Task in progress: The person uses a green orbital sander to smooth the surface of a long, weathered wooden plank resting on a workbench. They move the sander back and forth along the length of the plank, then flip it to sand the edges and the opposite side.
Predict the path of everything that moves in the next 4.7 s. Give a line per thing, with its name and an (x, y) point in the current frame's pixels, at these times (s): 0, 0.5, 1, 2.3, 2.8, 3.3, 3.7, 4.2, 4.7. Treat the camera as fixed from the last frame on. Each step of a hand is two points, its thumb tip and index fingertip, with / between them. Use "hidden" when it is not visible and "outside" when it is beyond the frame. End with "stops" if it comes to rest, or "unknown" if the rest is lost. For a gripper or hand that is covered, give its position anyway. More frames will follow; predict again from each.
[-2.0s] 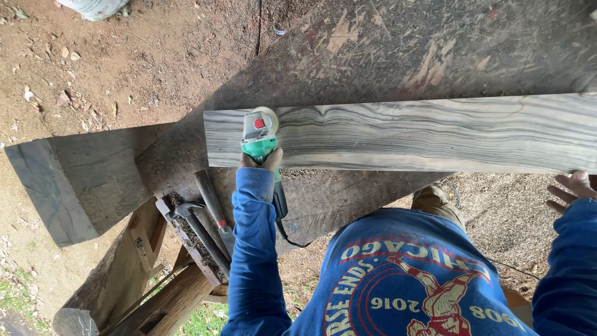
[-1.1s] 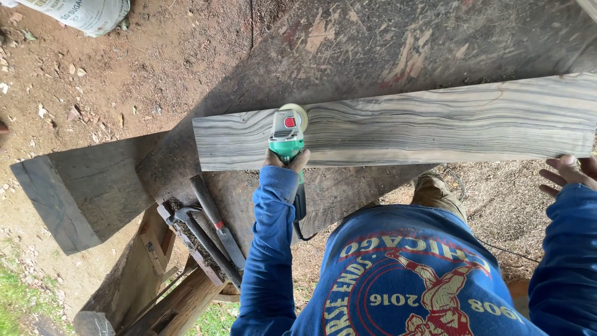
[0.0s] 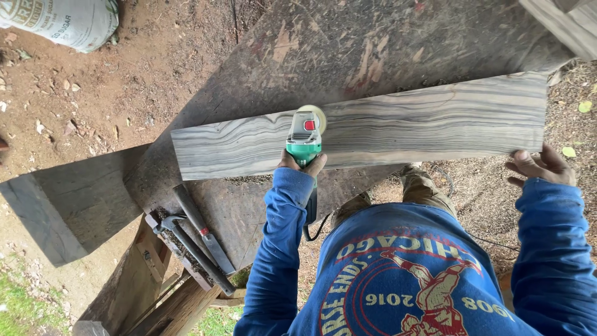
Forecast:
green and grey power sander: (304, 146) (319, 145) (339, 146) (429, 157) (456, 163) (450, 161) (455, 165) (441, 161) (412, 170)
long striped wooden plank: (368, 131) (362, 132) (361, 132) (323, 129) stops
left hand: (324, 158)/(304, 146) (339, 159)/(319, 145) (360, 160)/(337, 147) (437, 184)/(415, 159) (461, 192)/(433, 162) (456, 189)/(431, 159) (460, 193)/(433, 161) (450, 190)/(422, 161) (423, 196)/(391, 171)
right hand: (518, 154)/(531, 143) (510, 154)/(535, 142) (504, 157)/(521, 141) (457, 181)/(471, 158) (470, 206)/(476, 199) (474, 206)/(479, 202) (480, 197)/(486, 191) (481, 193)/(486, 184) (505, 155)/(501, 142)

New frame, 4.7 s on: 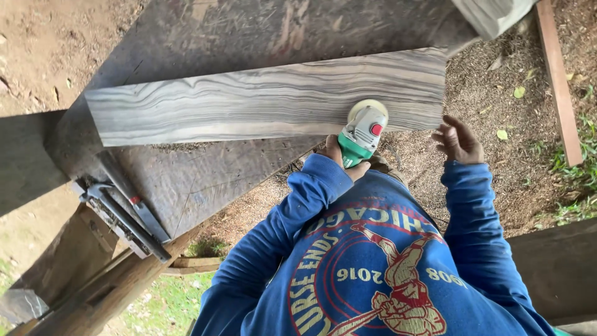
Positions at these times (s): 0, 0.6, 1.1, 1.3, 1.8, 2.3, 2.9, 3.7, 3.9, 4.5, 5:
green and grey power sander: (359, 141) (325, 142) (311, 141) (307, 142) (286, 144) (273, 139) (255, 142) (230, 142) (214, 146) (190, 203) (206, 205)
long striped wooden plank: (271, 102) (252, 101) (259, 100) (265, 101) (269, 100) (262, 89) (278, 94) (282, 89) (279, 90) (271, 81) (229, 79)
left hand: (367, 166)/(340, 142) (335, 166)/(311, 146) (321, 165)/(296, 148) (317, 166)/(291, 149) (298, 167)/(273, 152) (289, 157)/(269, 146) (271, 159)/(249, 152) (247, 156)/(226, 148) (236, 157)/(221, 147) (205, 197)/(196, 192) (225, 206)/(214, 199)
right hand: (447, 129)/(446, 118) (434, 116)/(444, 105) (437, 117)/(449, 107) (437, 119)/(448, 109) (440, 114)/(448, 108) (453, 105)/(463, 100) (464, 103)/(472, 100) (485, 99)/(492, 98) (485, 105)/(488, 101) (490, 67)/(498, 65) (479, 94)/(462, 113)

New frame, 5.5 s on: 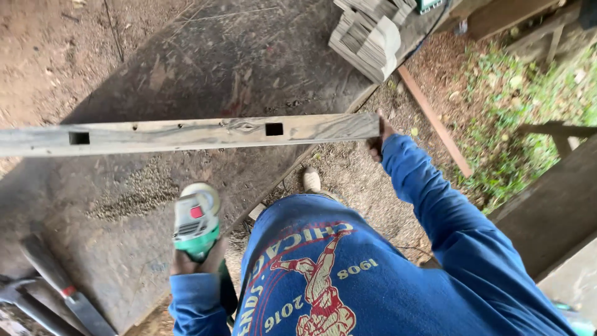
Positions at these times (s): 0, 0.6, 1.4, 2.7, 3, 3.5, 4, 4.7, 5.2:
green and grey power sander: (199, 237) (324, 150) (335, 145) (328, 150) (312, 153) (299, 153) (336, 149) (323, 146) (300, 151)
long striped wooden plank: (191, 133) (218, 138) (232, 134) (218, 137) (216, 137) (219, 135) (224, 137) (219, 136) (216, 139)
left hand: (220, 241)/(201, 226) (336, 174)/(316, 150) (346, 169)/(327, 146) (341, 175)/(313, 149) (328, 175)/(302, 156) (315, 175)/(295, 153) (348, 171)/(323, 149) (338, 169)/(307, 148) (317, 172)/(291, 152)
right hand: (378, 113)/(365, 137) (351, 146)/(362, 113) (354, 143)/(357, 115) (354, 147)/(362, 115) (352, 148)/(362, 114) (360, 146)/(363, 111) (362, 146)/(362, 114) stops

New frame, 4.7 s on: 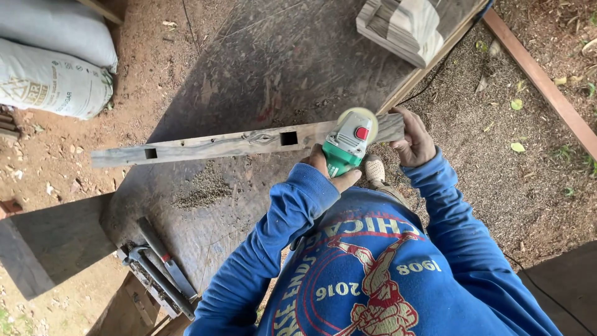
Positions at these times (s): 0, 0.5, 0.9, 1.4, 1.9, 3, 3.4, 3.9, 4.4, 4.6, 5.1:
green and grey power sander: (345, 149) (321, 154) (309, 156) (292, 158) (275, 159) (244, 163) (234, 162) (220, 163) (209, 164) (203, 167) (186, 165)
long striped wooden plank: (244, 143) (243, 145) (242, 143) (241, 143) (243, 142) (252, 139) (254, 139) (258, 139) (265, 136) stops
left hand: (357, 176)/(331, 151) (336, 178)/(314, 155) (325, 177)/(304, 159) (308, 178)/(291, 157) (292, 176)/(276, 160) (264, 175)/(252, 161) (253, 173)/(242, 161) (240, 176)/(228, 162) (227, 175)/(217, 165) (222, 177)/(208, 164) (204, 174)/(193, 163)
right hand: (389, 147)/(397, 109) (391, 145)/(397, 108) (392, 145)/(398, 107) (393, 144)/(398, 107) (394, 141)/(401, 105) (400, 139)/(407, 102) (404, 137)/(412, 100) (408, 135)/(418, 97) (410, 132)/(417, 99) (409, 130)/(419, 96) (405, 125)/(416, 96)

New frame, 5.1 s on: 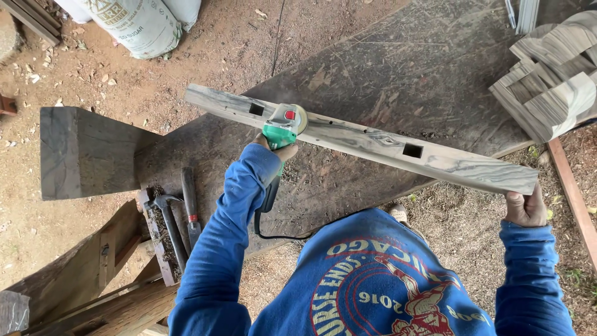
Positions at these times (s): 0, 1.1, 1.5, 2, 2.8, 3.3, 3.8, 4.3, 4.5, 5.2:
green and grey power sander: (281, 133) (259, 125) (242, 119) (226, 116) (210, 110) (198, 107) (180, 154) (192, 160) (194, 157) (214, 151)
long striped wooden plank: (354, 139) (356, 139) (357, 137) (355, 136) (358, 138) (358, 134) (364, 150) (385, 167) (389, 170) (384, 165)
left hand: (296, 149)/(285, 134) (273, 140)/(262, 129) (258, 134)/(248, 125) (243, 128)/(234, 121) (225, 119)/(218, 119) (215, 115)/(210, 118) (196, 158)/(190, 156) (206, 164)/(200, 163) (209, 162)/(202, 159) (230, 160)/(220, 152)
right hand: (511, 193)/(523, 173) (376, 158)/(391, 123) (375, 157)/(394, 126) (377, 155)/(396, 125) (378, 158)/(398, 129) (380, 155)/(400, 126) (396, 161)/(406, 135) (416, 175)/(419, 155) (421, 178)/(425, 157) (415, 172)/(417, 154)

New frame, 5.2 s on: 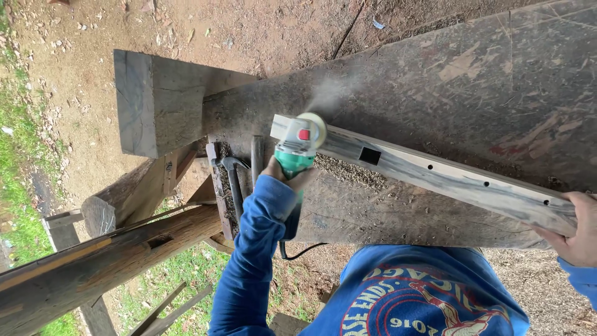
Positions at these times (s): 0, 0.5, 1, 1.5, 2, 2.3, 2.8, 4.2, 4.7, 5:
green and grey power sander: (296, 156) (303, 160) (281, 156) (312, 164) (335, 172) (351, 178) (372, 186) (494, 245) (390, 192) (421, 208)
long striped wooden plank: (491, 195) (494, 196) (490, 190) (487, 190) (475, 188) (473, 186) (479, 186) (498, 200) (474, 176) (469, 175)
left hand: (315, 175)/(301, 154) (321, 180)/(308, 160) (299, 173)/(289, 157) (330, 184)/(315, 161) (351, 194)/(336, 170) (367, 201)/(353, 174) (387, 212)/(371, 183) (509, 272)/(495, 233) (407, 214)/(397, 189) (438, 233)/(429, 207)
right hand: (533, 223)/(549, 202) (538, 225)/(552, 203) (536, 219)/(570, 194) (533, 222)/(570, 194) (516, 222)/(553, 194) (511, 216)/(550, 190) (506, 216)/(544, 186) outside outside outside

